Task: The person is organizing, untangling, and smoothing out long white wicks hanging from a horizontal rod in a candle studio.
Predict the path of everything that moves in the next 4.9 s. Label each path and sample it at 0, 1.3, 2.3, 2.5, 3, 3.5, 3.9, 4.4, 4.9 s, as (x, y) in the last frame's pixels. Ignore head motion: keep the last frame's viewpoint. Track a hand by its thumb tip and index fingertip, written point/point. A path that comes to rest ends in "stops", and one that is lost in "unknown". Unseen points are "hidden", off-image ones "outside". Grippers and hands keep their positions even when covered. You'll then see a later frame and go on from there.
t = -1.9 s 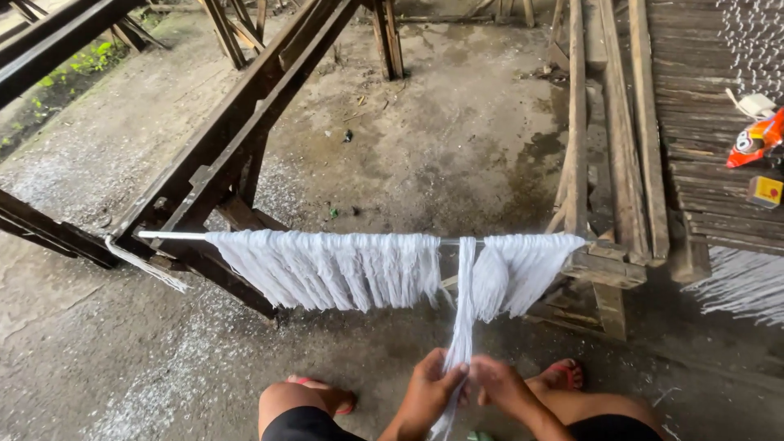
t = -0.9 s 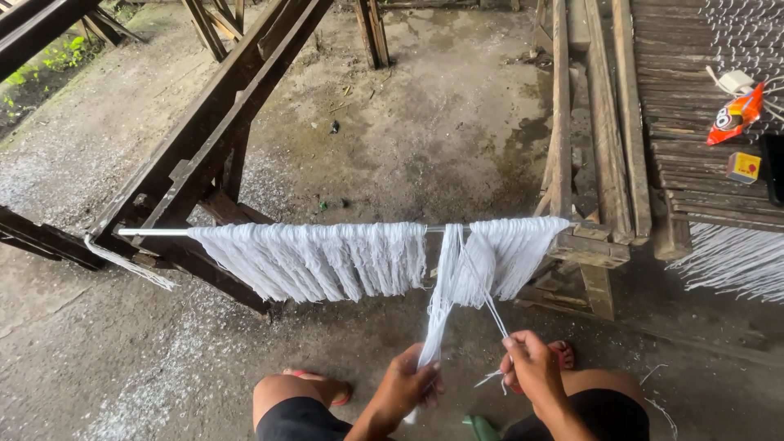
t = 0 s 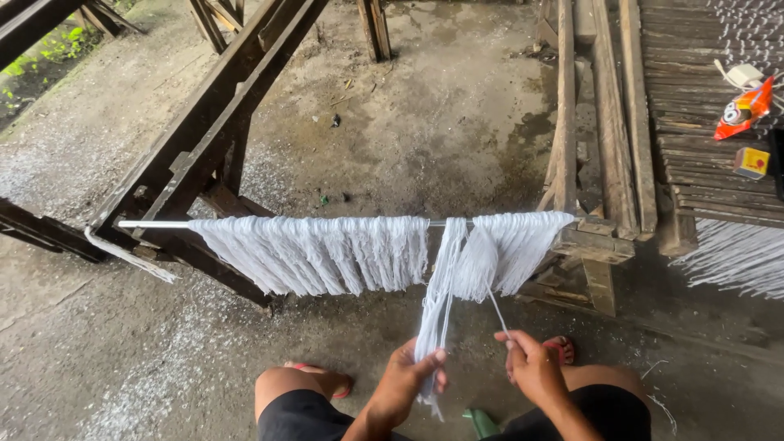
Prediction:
bunch of long white wicks: (437, 306) (439, 305) (455, 298) (450, 303) (454, 293) (448, 297) (449, 280) (447, 277) (461, 294)
left hand: (446, 355)/(447, 353) (427, 355)/(427, 368) (401, 331)/(422, 358) (429, 333)/(443, 357) (452, 346)/(449, 345) (419, 327)/(437, 325) (423, 345)/(430, 355) (413, 351)/(420, 365) (430, 343)/(430, 352)
right hand: (508, 347)/(492, 339) (499, 332)/(488, 332) (458, 349)/(454, 353) (452, 356)/(446, 363) (470, 349)/(463, 355) (471, 342)/(456, 350) (509, 325)/(510, 331) (514, 330)/(509, 330) (453, 348)/(455, 353)

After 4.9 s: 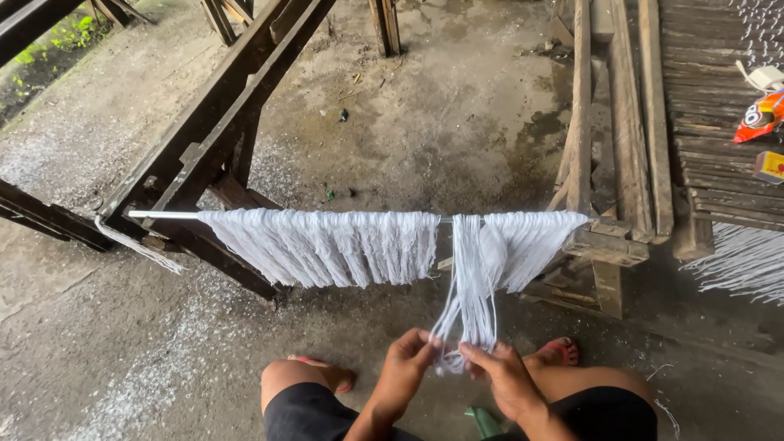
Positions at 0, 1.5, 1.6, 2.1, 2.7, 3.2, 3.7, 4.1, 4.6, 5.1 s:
bunch of long white wicks: (472, 294) (487, 286) (471, 290) (469, 295) (466, 301) (521, 282) hidden hidden hidden hidden
bunch of long white wicks: hidden hidden hidden hidden hidden hidden (426, 248) (453, 255) (459, 261) (476, 270)
left hand: (440, 342)/(439, 351) (433, 363)/(425, 370) (437, 365)/(431, 366) (430, 356)/(425, 362) (440, 376)/(446, 392) (430, 385)/(430, 387) (420, 228)/(425, 213) (412, 228)/(418, 210) (413, 236)/(415, 220) (428, 237)/(417, 222)
right hand: (462, 348)/(463, 353) (483, 336)/(482, 340) (465, 352)/(460, 348) (460, 357)/(461, 365) (449, 358)/(456, 380) (553, 348)/(553, 363) (436, 245)/(441, 226) (473, 234)/(467, 239) (466, 237)/(457, 239) (452, 295)/(447, 301)

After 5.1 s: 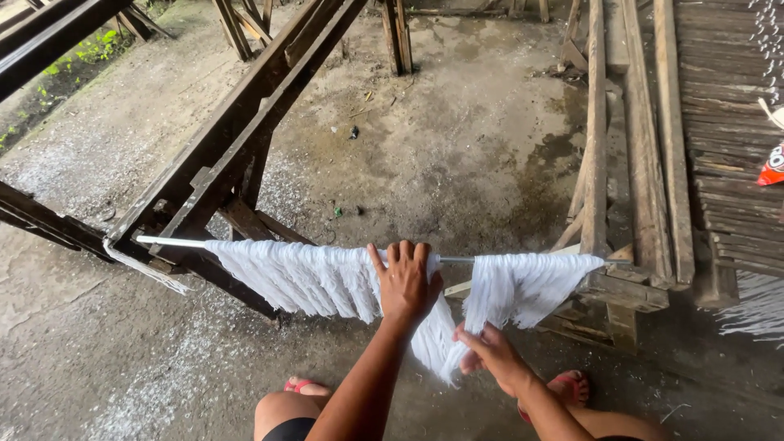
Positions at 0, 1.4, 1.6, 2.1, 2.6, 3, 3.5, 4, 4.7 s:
bunch of long white wicks: (485, 306) (503, 318) (498, 320) (480, 314) (475, 300) (480, 302) (482, 320) (489, 337) (485, 332)
left hand: (437, 271)/(426, 256) (464, 362)/(478, 355) (441, 369)/(438, 364) (440, 388)/(426, 391) (432, 374)/(414, 387) (422, 374)/(406, 377) (424, 363)/(448, 337) (427, 342)/(435, 339) (437, 349)/(467, 316)
right hand: (460, 332)/(455, 337) (501, 352)/(493, 358) (485, 347)/(484, 349) (463, 327)/(468, 338) (460, 305)/(462, 309) (460, 318)/(473, 315) (469, 371)/(471, 370) (508, 399)/(499, 397) outside/(471, 428)

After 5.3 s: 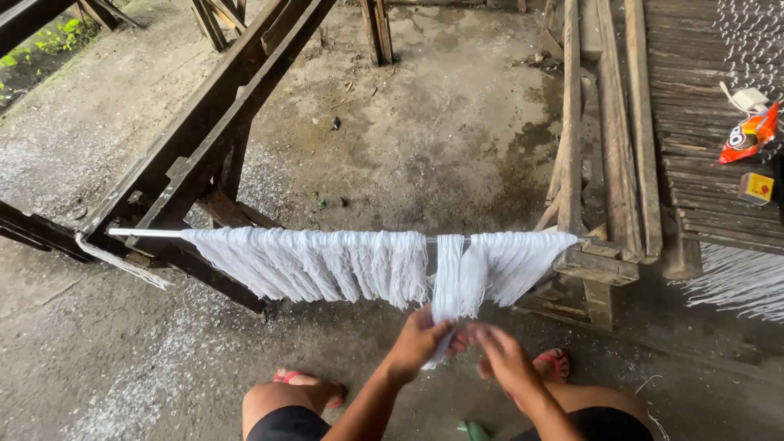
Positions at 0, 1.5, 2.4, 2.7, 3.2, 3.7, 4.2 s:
bunch of long white wicks: (450, 296) (435, 318) (429, 322) (433, 322) (436, 320) stops
left hand: (449, 315)/(457, 315) (449, 366)/(453, 373) (445, 379)/(444, 382) (449, 382)/(448, 385) (449, 399)/(448, 399) (443, 380)/(448, 376) (442, 380)/(444, 381)
right hand: (477, 346)/(470, 333) (488, 385)/(498, 393) (454, 370)/(456, 373) (462, 370)/(465, 373) (456, 378)/(455, 385) (441, 367)/(442, 366) (449, 371)/(448, 373)

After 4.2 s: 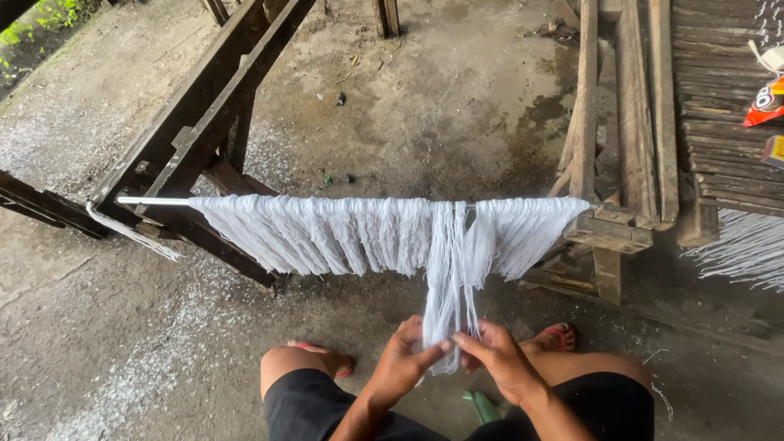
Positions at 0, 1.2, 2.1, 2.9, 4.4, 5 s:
left hand: (449, 345)/(450, 346) (446, 360)/(444, 358) (451, 377)/(437, 389) (428, 339)/(428, 340) (448, 350)/(443, 370) (422, 347)/(423, 349)
right hand: (455, 337)/(454, 340) (461, 352)/(455, 345) (493, 347)/(483, 340) (462, 347)/(449, 340) (447, 341)/(444, 343) (502, 327)/(493, 330)

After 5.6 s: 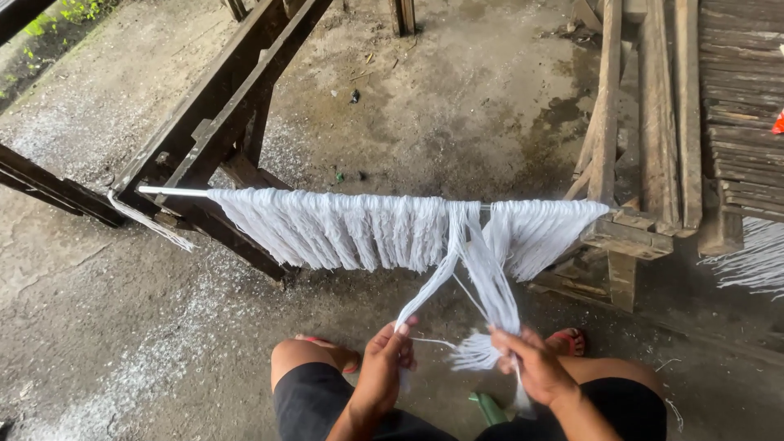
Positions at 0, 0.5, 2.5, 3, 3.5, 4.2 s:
bunch of long white wicks: (473, 276) (476, 271) hidden (450, 275) (465, 278) (457, 283)
left hand: (405, 326)/(415, 322) (418, 341)/(426, 346) unknown
right hand: (500, 334)/(496, 336) (496, 324)/(499, 317) unknown

